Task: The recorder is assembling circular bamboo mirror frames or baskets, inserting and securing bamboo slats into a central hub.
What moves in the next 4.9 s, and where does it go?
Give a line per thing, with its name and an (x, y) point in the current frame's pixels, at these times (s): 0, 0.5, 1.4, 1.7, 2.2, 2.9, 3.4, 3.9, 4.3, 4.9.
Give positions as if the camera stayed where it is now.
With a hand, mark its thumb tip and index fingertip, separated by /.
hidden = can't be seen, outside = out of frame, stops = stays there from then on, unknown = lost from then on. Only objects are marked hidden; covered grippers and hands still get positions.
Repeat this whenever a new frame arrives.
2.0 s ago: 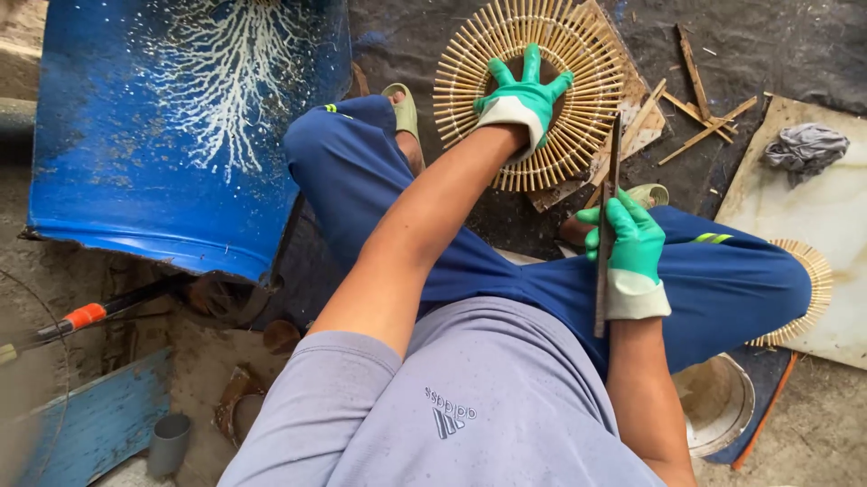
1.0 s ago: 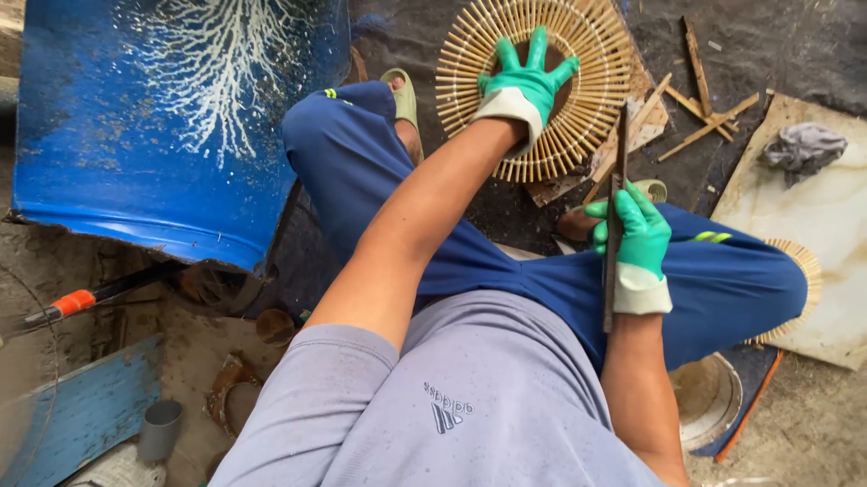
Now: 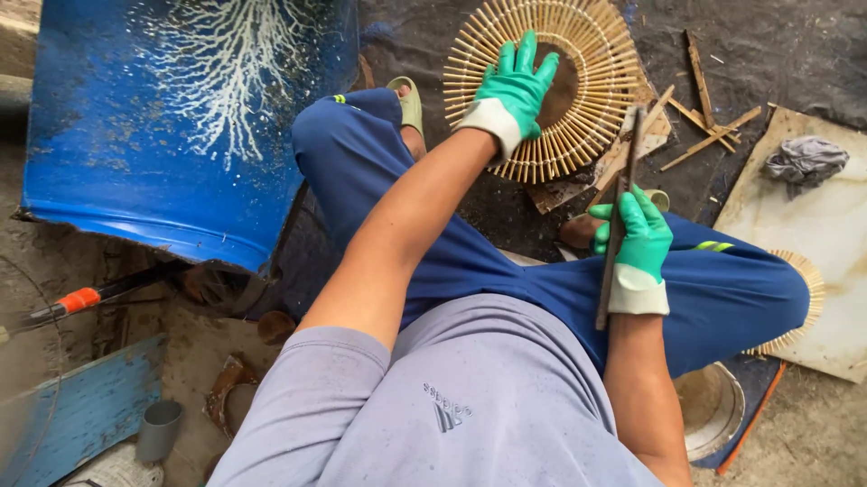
left hand: (532, 136)/(553, 48) (520, 121)/(560, 48) (512, 120)/(565, 54) (509, 122)/(565, 57) (504, 122)/(565, 63) (509, 121)/(559, 52) (508, 119)/(556, 53) (524, 125)/(541, 47) (542, 130)/(529, 48) (537, 135)/(535, 50)

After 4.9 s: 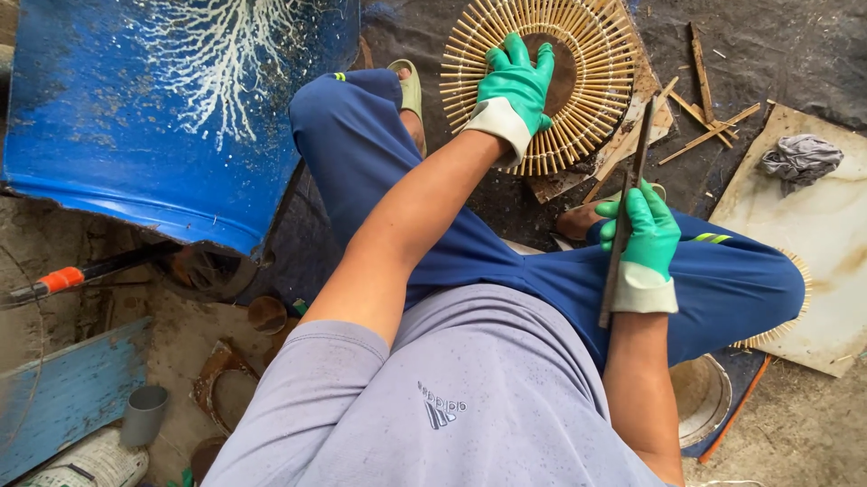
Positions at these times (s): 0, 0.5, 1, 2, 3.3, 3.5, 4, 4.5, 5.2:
round spoked bamboo frame: (536, 78) (535, 78) (537, 76) (550, 71) (557, 77) (560, 77) (557, 80) (562, 80) (566, 85)
round wooden turntable mould: (547, 78) (547, 78) (550, 80) (562, 79) (566, 84) (569, 83) (569, 83) (574, 83) (577, 87)
left hand: (543, 130)/(546, 43) (542, 127)/(543, 42) (524, 100)/(558, 40) (546, 130)/(585, 35) (546, 124)/(583, 40) (550, 129)/(587, 43) (550, 117)/(586, 51) (552, 104)/(592, 65) (560, 110)/(594, 81)
right hand: (633, 195)/(631, 177) (620, 199)/(615, 185) (622, 201)/(618, 183) (637, 195)/(637, 177) (640, 200)/(634, 186) (643, 201)/(638, 187) (635, 203)/(627, 189) (637, 204)/(627, 198) (643, 206)/(632, 197)

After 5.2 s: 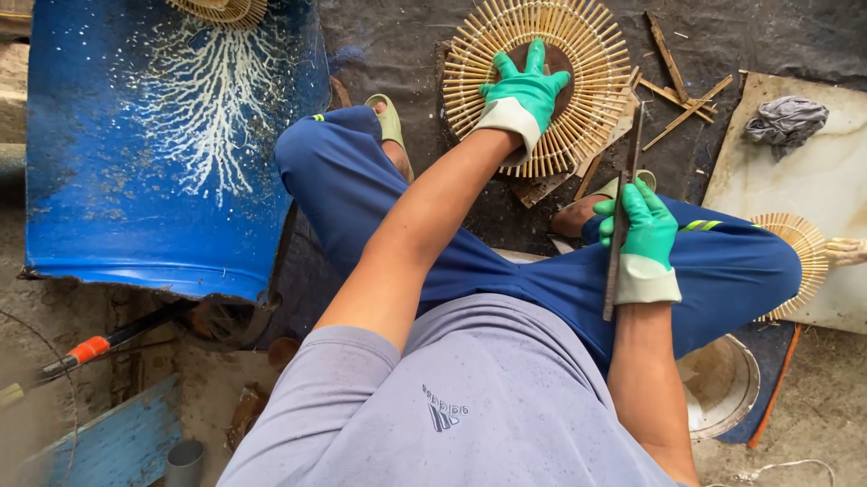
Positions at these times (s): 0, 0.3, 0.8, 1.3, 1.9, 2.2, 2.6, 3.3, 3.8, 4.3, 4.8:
round spoked bamboo frame: (538, 84) (536, 85) (537, 87) (535, 90) (531, 94) (529, 92) stops
round wooden turntable mould: (549, 84) (545, 85) (547, 88) (545, 92) (542, 96) (539, 94) (538, 95) stops
left hand: (537, 109)/(565, 75) (544, 98)/(564, 73) (528, 113)/(548, 60) (524, 113)/(544, 60) (527, 112)/(549, 73) (526, 113)/(548, 74) (524, 112)/(548, 74) (521, 120)/(548, 80) (518, 122)/(542, 67) (525, 126)/(527, 65) (517, 128)/(527, 73)

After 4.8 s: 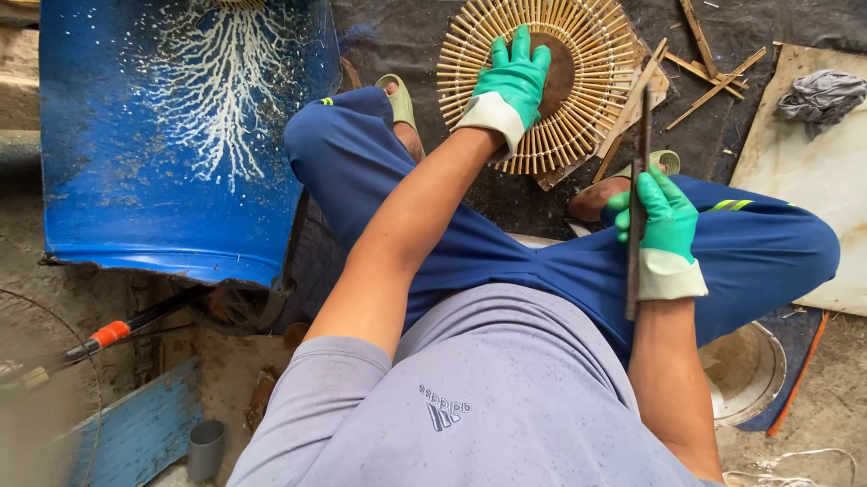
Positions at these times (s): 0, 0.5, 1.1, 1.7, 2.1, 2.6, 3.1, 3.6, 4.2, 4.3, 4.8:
left hand: (528, 110)/(539, 52) (528, 105)/(541, 45) (516, 103)/(538, 54) (528, 111)/(542, 45) (522, 109)/(544, 46) (515, 110)/(551, 48) stops

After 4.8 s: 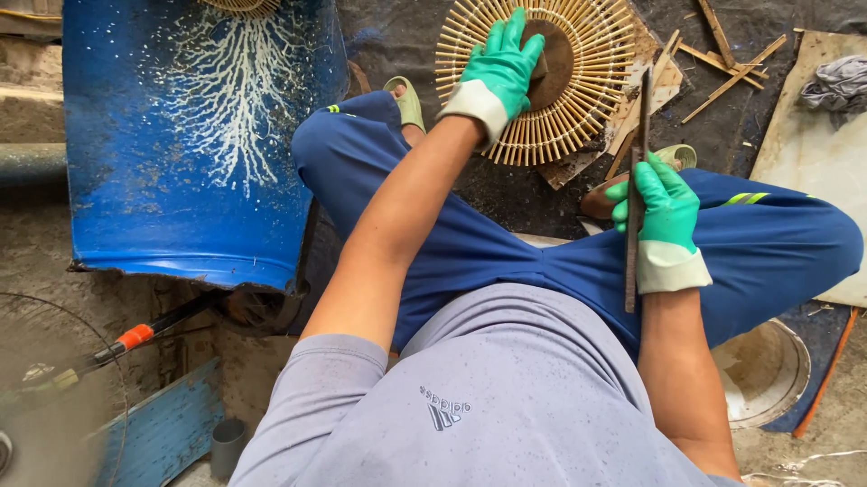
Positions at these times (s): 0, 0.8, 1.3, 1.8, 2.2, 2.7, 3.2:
long dark metal bar: (637, 191) (636, 190) (631, 196) (633, 188) (629, 183) (705, 133) (669, 26)
round spoked bamboo frame: (534, 65) (549, 58) (555, 60) (568, 66) (553, 66) (533, 72) (536, 58)
round wooden turntable mould: (539, 66) (555, 60) (558, 62) (560, 64) (551, 67) (523, 76) (523, 76)
left hand: (521, 109)/(541, 35) (515, 77)/(549, 29) (531, 101)/(556, 32) (526, 101)/(537, 27) (541, 106)/(525, 41) (475, 81)/(434, 54) (483, 80)/(486, 70)
right hand: (645, 169)/(639, 151) (645, 168)/(637, 150) (635, 166)/(624, 156) (647, 163)/(640, 150) (642, 157)/(634, 145) (699, 124)/(706, 102) (620, 39)/(636, 12)

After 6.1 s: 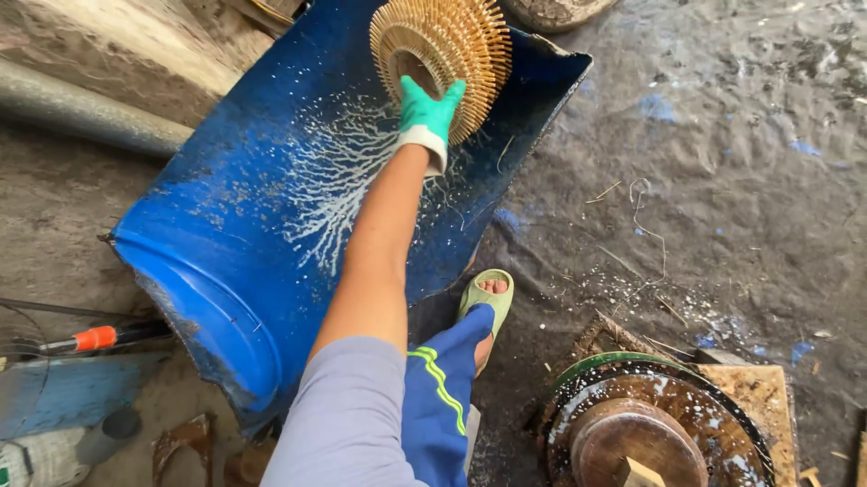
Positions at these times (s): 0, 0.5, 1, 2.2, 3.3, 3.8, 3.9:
round spoked bamboo frame: (417, 68) (377, 35) (395, 262) outside outside outside outside
left hand: (461, 85)/(401, 74) (402, 68)/(373, 62) (353, 168)/(356, 150) (624, 400)/(630, 381) (626, 388)/(627, 379) (627, 391)/(619, 386) (620, 390)/(617, 381)

